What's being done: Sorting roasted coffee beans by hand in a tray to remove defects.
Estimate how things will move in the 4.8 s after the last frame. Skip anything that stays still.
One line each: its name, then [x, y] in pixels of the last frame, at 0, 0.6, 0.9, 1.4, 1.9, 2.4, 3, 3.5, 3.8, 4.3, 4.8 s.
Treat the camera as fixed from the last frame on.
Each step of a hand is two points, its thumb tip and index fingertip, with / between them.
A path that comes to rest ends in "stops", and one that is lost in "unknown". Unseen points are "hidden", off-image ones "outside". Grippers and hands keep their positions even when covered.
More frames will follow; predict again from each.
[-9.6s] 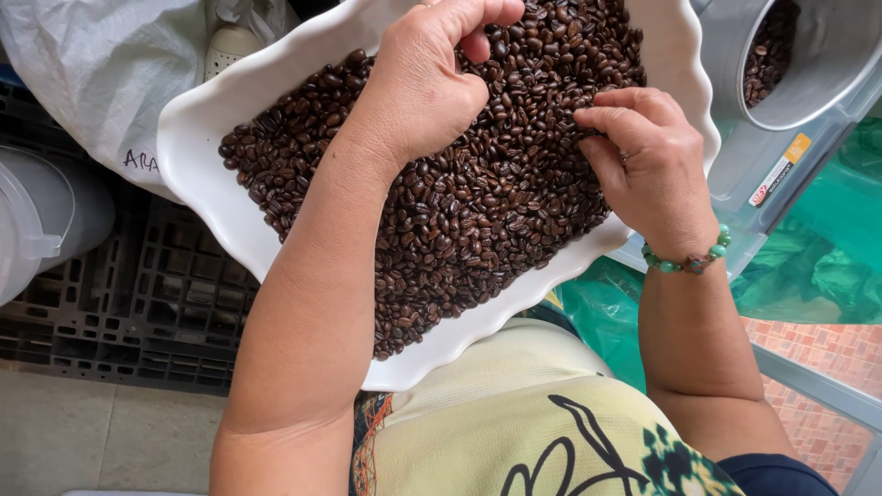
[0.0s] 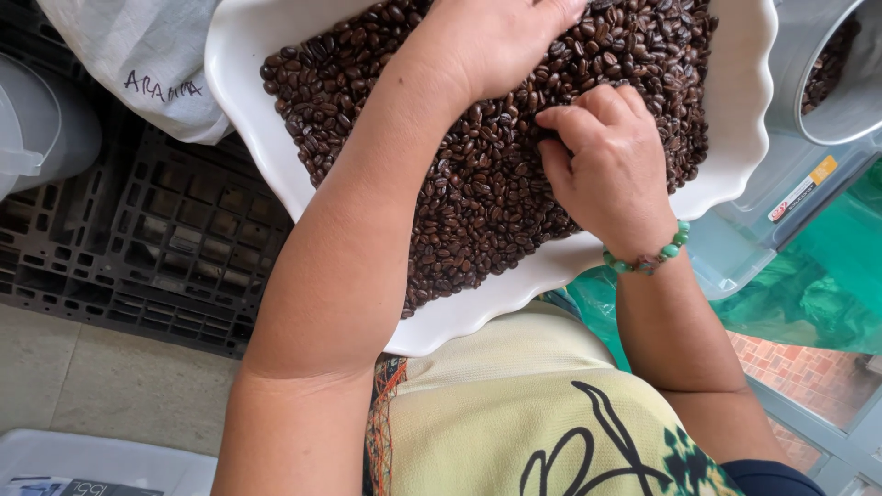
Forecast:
right hand: [550, 134]/[543, 117] [522, 127]/[526, 137] [524, 145]/[521, 120] [521, 133]/[523, 128] [552, 129]/[554, 127] [558, 148]/[549, 148] [522, 142]/[520, 122] [564, 132]/[540, 134] [600, 106]/[594, 109] [603, 105]/[597, 91] [580, 127]/[574, 89]

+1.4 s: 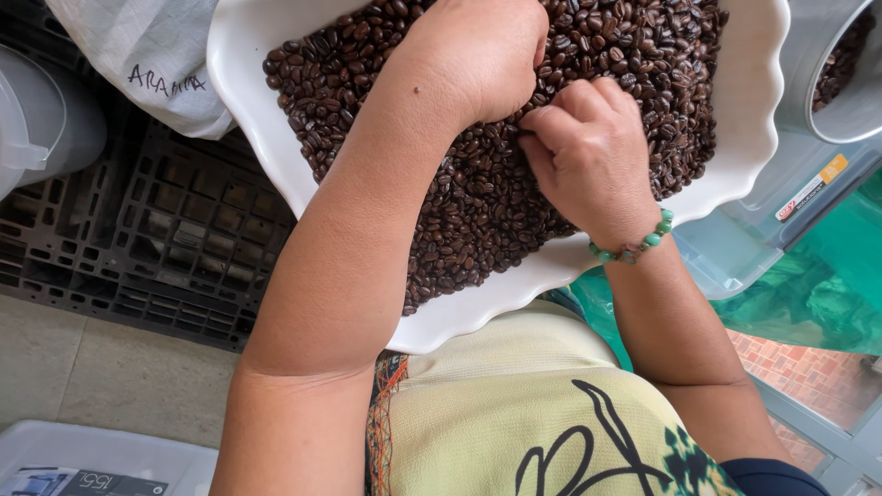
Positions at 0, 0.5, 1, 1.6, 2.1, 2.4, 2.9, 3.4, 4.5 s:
left hand: [509, 76]/[530, 74] [503, 72]/[509, 77] [498, 72]/[510, 71] [497, 77]/[507, 68] [481, 65]/[497, 71] [473, 65]/[494, 70] [487, 59]/[509, 65] [509, 57]/[554, 49] outside
right hand: [528, 128]/[530, 123] [559, 124]/[561, 122] [565, 143]/[556, 143] [528, 137]/[527, 117] [571, 127]/[547, 129] [609, 100]/[602, 104] [611, 99]/[606, 85] [587, 122]/[582, 83] [599, 89]/[576, 69]

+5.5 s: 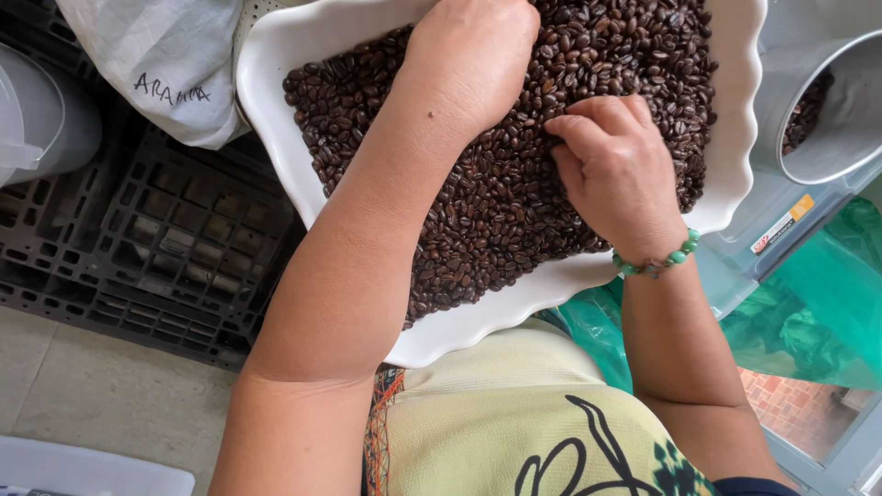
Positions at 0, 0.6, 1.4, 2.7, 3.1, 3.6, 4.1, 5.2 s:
left hand: [494, 44]/[507, 51] [493, 45]/[511, 49] [476, 64]/[496, 69] [490, 78]/[505, 87] [491, 64]/[501, 81] [557, 14]/[524, 58] outside/[524, 55] outside/[524, 50]
right hand: [561, 141]/[551, 126] [484, 188]/[454, 179] [618, 170]/[616, 150] [541, 149]/[524, 132] [518, 149]/[525, 150] [604, 109]/[600, 88] [606, 98]/[619, 35] [857, 76]/[841, 77]

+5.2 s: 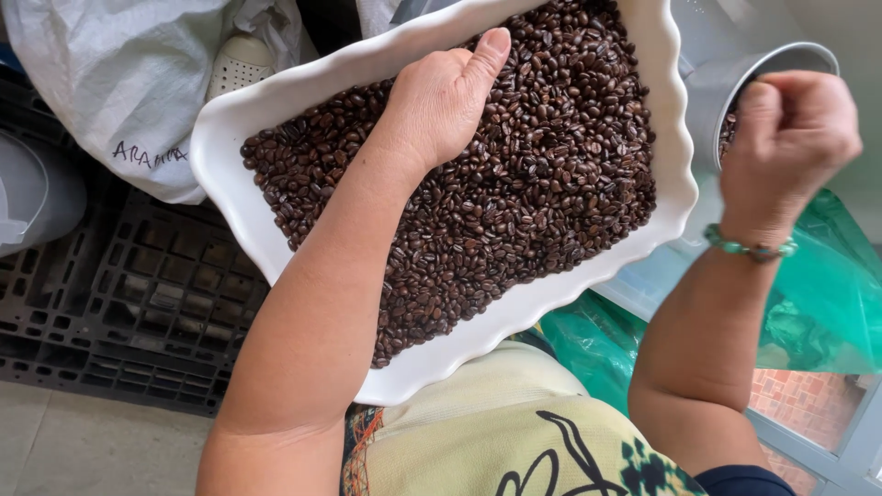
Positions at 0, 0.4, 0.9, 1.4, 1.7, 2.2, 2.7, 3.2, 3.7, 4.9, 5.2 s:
left hand: [500, 31]/[459, 99] [502, 33]/[478, 100] [488, 12]/[471, 87] [487, 16]/[457, 81] [482, 11]/[451, 79] [480, 12]/[494, 65] [487, 10]/[500, 68] [512, 45]/[476, 104] [482, 17]/[457, 89] [491, 32]/[460, 99] [489, 32]/[457, 97]
right hand: [768, 91]/[754, 93] [760, 95]/[755, 83] [543, 126]/[546, 57] [516, 161]/[503, 87] [549, 149]/[540, 105] [596, 146]/[603, 104] [488, 135]/[474, 117] [561, 155]/[542, 150] [563, 44]/[556, 10] [604, 149]/[599, 122] [586, 87]/[574, 71]

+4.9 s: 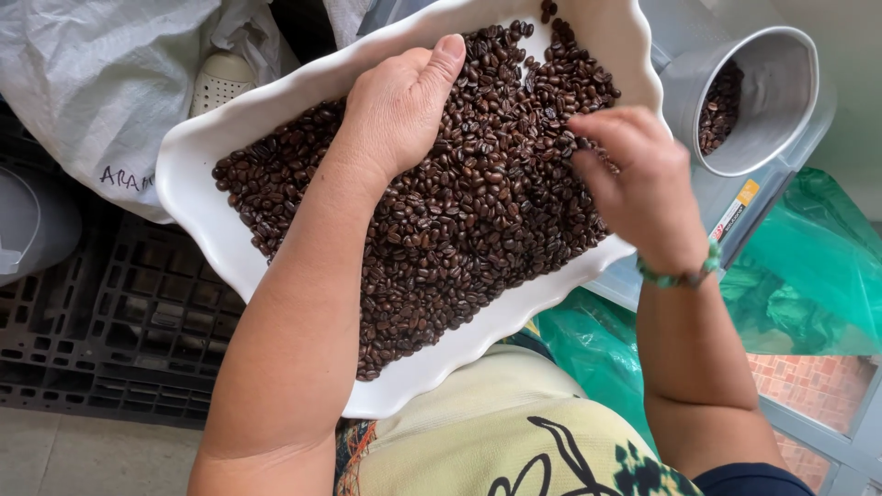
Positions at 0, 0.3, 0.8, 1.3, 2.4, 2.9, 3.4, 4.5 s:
left hand: [453, 37]/[430, 105] [452, 36]/[427, 104] [452, 36]/[425, 103] [454, 36]/[433, 102] [451, 37]/[427, 102] [451, 35]/[425, 103] [450, 31]/[436, 102] [444, 29]/[414, 95]
right hand: [580, 146]/[573, 120] [562, 84]/[548, 68] [550, 87]/[538, 80] [551, 93]/[540, 83] [766, 100]/[749, 108] [724, 94]/[727, 74] [468, 160]/[464, 97] [553, 124]/[540, 85]

